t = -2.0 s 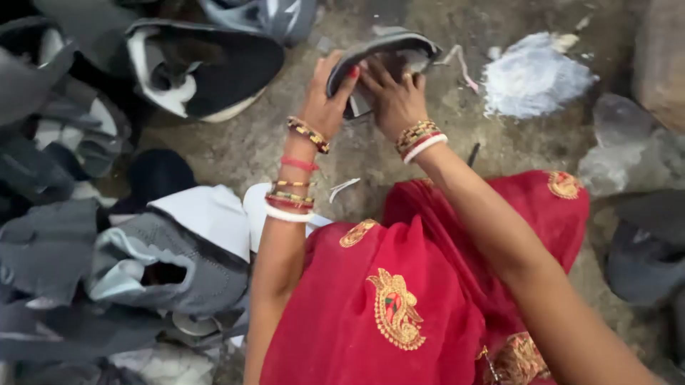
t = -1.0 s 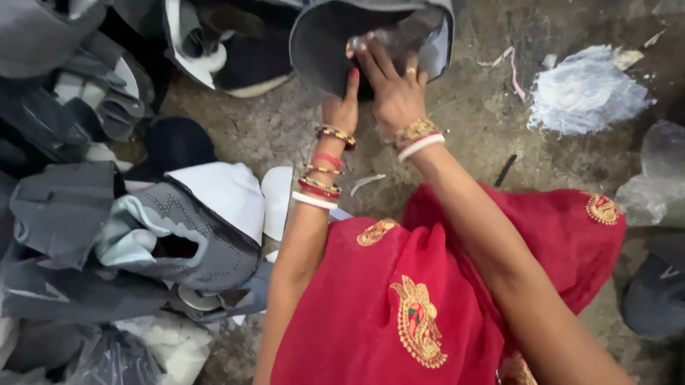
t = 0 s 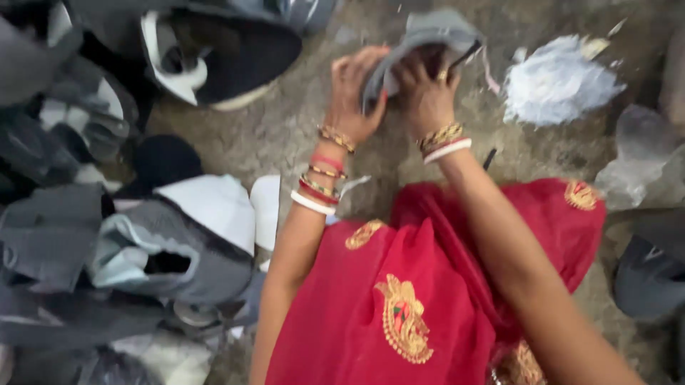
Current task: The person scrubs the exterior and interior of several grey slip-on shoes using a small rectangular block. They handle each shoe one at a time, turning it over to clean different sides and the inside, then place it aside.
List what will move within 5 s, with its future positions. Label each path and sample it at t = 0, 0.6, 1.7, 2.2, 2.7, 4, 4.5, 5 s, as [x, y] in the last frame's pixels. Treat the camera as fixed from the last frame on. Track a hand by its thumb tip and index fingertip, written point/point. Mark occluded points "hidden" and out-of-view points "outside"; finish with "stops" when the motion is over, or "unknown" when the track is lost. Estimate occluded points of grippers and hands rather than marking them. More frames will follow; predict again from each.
small rectangular block: [420, 62] [410, 73] [443, 93] [568, 31] [455, 13] [371, 41] [440, 63] [413, 66]
grey shoe upper with grey heel: [417, 51] [445, 27] [459, 18] [386, 93] [366, 102] [356, 87] [361, 90] [352, 85]
left hand: [379, 80]/[381, 46] [414, 21]/outside [454, 18]/outside [335, 118]/[334, 94] [305, 126]/[329, 97] [352, 124]/[358, 95] [361, 122]/[362, 100] [354, 106]/[353, 96]
right hand: [402, 93]/[396, 57] [400, 105]/[386, 84] [448, 108]/[424, 80] [617, 35]/outside [492, 6]/outside [365, 83]/[353, 42] [428, 95]/[421, 55] [416, 105]/[403, 66]

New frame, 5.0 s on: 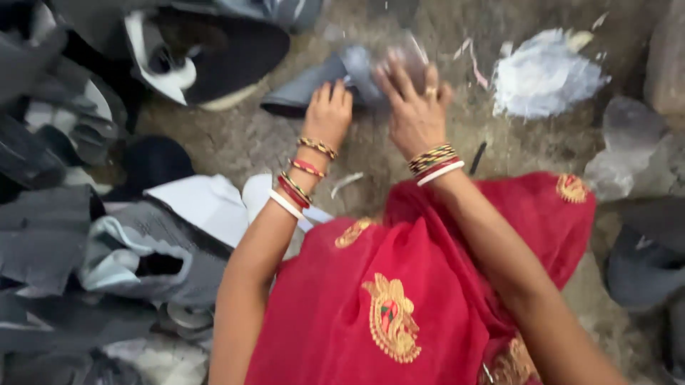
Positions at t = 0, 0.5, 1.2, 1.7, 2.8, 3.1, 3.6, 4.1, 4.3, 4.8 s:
small rectangular block: [401, 62] [510, 41] [381, 51] [395, 18] [493, 85] [484, 81] [572, 74] [537, 78] [485, 89] [520, 124]
grey shoe upper with grey heel: [342, 83] [381, 70] [367, 86] [362, 83] hidden hidden hidden hidden hidden hidden
grey knit shoe upper with white heel: [187, 227] [187, 227] [187, 227] [187, 227] [187, 227] [188, 227] [279, 87] [325, 82] [362, 70] [436, 60]
left hand: [345, 105]/[344, 94] [343, 67]/[344, 64] [330, 103]/[346, 84] [340, 107]/[342, 82] [321, 109]/[297, 70] [198, 192]/[156, 195] [329, 132]/[334, 99] [289, 115]/[283, 102] [315, 101]/[305, 85] [383, 90]/[384, 45]
right hand: [405, 102]/[392, 62] [495, 80]/[534, 25] [388, 93]/[362, 63] [399, 71]/[369, 40] [503, 98]/[517, 60] [493, 96]/[505, 59] [564, 91]/[597, 59] [516, 97]/[532, 58] [498, 104]/[503, 66] [562, 139]/[537, 89]

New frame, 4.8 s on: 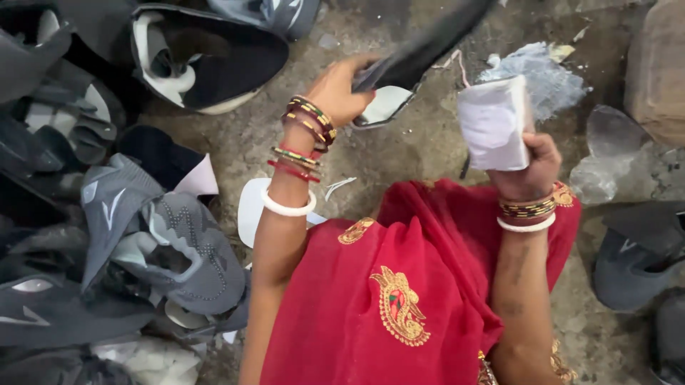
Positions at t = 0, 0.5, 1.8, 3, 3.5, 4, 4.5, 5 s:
small rectangular block: [495, 123] [475, 134] hidden [353, 52] [353, 59] [370, 66] [377, 59] [391, 49]
grey knit shoe upper with white heel: [412, 64] [418, 62] [380, 76] [333, 52] [349, 48] [377, 49] [383, 41] [403, 50]
left hand: [365, 95]/[365, 53] [387, 83]/[398, 67] [354, 97]/[351, 45] [319, 74]/[317, 58] [327, 68]/[326, 62] [340, 71]/[333, 70] [346, 68]/[337, 65] [359, 77]/[353, 39]
right hand: [533, 135]/[508, 90] [513, 145]/[486, 95] [357, 102]/[346, 69] [352, 84]/[334, 55] [357, 103]/[342, 67] [366, 95]/[358, 58] [379, 99]/[361, 69] [385, 89]/[380, 58]

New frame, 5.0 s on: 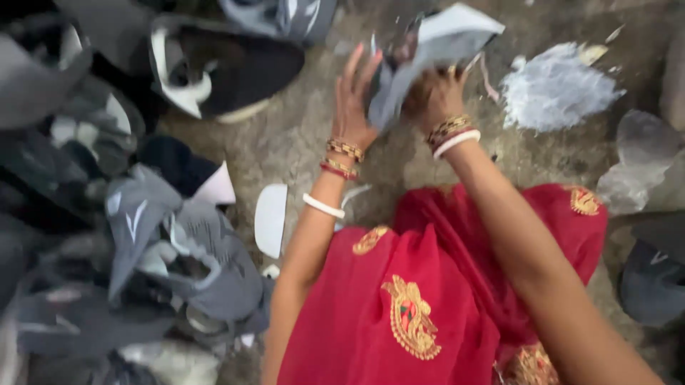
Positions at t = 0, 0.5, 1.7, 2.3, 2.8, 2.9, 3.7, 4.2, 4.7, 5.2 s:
small rectangular block: [412, 53] [387, 94] [406, 78] [400, 82] [448, 145] [522, 141] [409, 41] [399, 49] [370, 66] [432, 59]
grey knit shoe upper with white heel: [426, 59] [426, 37] [435, 35] [431, 42] [440, 75] [436, 64] [351, 113] [345, 112] [356, 109] [351, 112]
left hand: [379, 86]/[374, 47] [390, 47]/[406, 10] [414, 34]/[416, 5] [409, 52]/[417, 21] [409, 97]/[416, 47] [401, 96]/[394, 59] [359, 150]/[362, 107] [389, 163]/[377, 115] [369, 153]/[366, 125] [368, 145]/[369, 119]
right hand: [405, 94]/[401, 63] [372, 133]/[359, 108] [401, 115]/[386, 82] [384, 105]/[377, 83] [465, 160]/[454, 119] [563, 158]/[538, 98] [448, 37]/[404, 21] [426, 48]/[399, 28] [370, 110]/[355, 70] [419, 98]/[409, 59]

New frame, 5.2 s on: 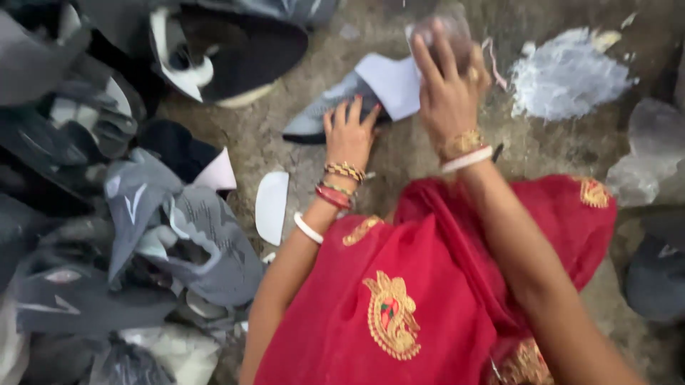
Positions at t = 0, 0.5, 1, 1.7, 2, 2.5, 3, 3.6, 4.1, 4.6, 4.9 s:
small rectangular block: [441, 41] [425, 49] [456, 60] [402, 21] [397, 19] [388, 80] [402, 53] [530, 91] [522, 90] [512, 96] [513, 96]
grey knit shoe upper with white heel: [359, 98] [356, 104] [368, 95] [377, 95] [376, 96] [395, 77] [388, 88] [385, 88] hidden hidden hidden
left hand: [376, 132]/[377, 105] [376, 131]/[377, 108] [367, 116]/[367, 113] [357, 101]/[354, 72] [357, 121]/[366, 88] [354, 120]/[361, 88] [352, 119]/[362, 92] [347, 118]/[333, 108] [678, 353]/outside [181, 193]/[137, 153] [234, 180]/[229, 143]
right hand: [428, 81]/[417, 40] [416, 101]/[403, 65] [463, 76]/[476, 29] [403, 62]/[384, 29] [394, 65]/[378, 27] [393, 117]/[370, 85] [399, 96]/[373, 64] [529, 108]/[556, 65] [536, 108]/[561, 68] [517, 108]/[533, 71] [518, 109]/[534, 73]

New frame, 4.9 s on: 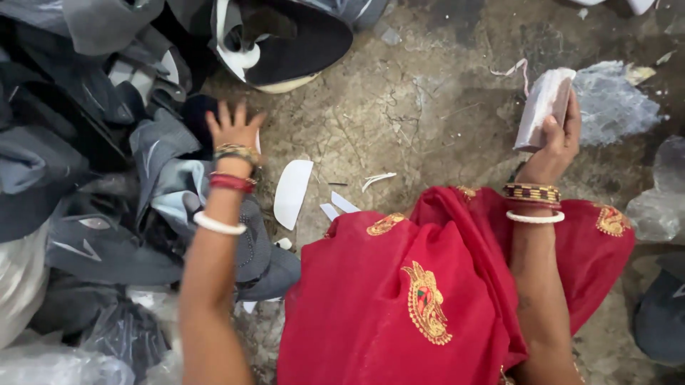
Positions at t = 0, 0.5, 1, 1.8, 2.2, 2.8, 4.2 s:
small rectangular block: [545, 109] [555, 110] [563, 107] [564, 102] [562, 100] [573, 107] [598, 102]
black shoe upper with pale pink heel: [214, 126] [183, 136] [176, 201] [166, 293] stops
grey shoe upper with black lining and white padding: [105, 19] [105, 19] [115, 16] [131, 11] outside [365, 22] [455, 65]
grey shoe upper with black lining: hidden hidden hidden hidden [260, 13] [317, 65] [360, 56]
left hand: [255, 153]/[258, 117] [165, 157]/[158, 125] [220, 182]/[149, 159] outside outside [382, 93]/[383, 86] [393, 61]/[404, 50]
right hand: [548, 122]/[569, 90] [561, 124]/[584, 95] [569, 120]/[594, 88] [567, 116]/[594, 83] [568, 112]/[595, 80] [580, 120]/[608, 90] [443, 131]/[440, 117]

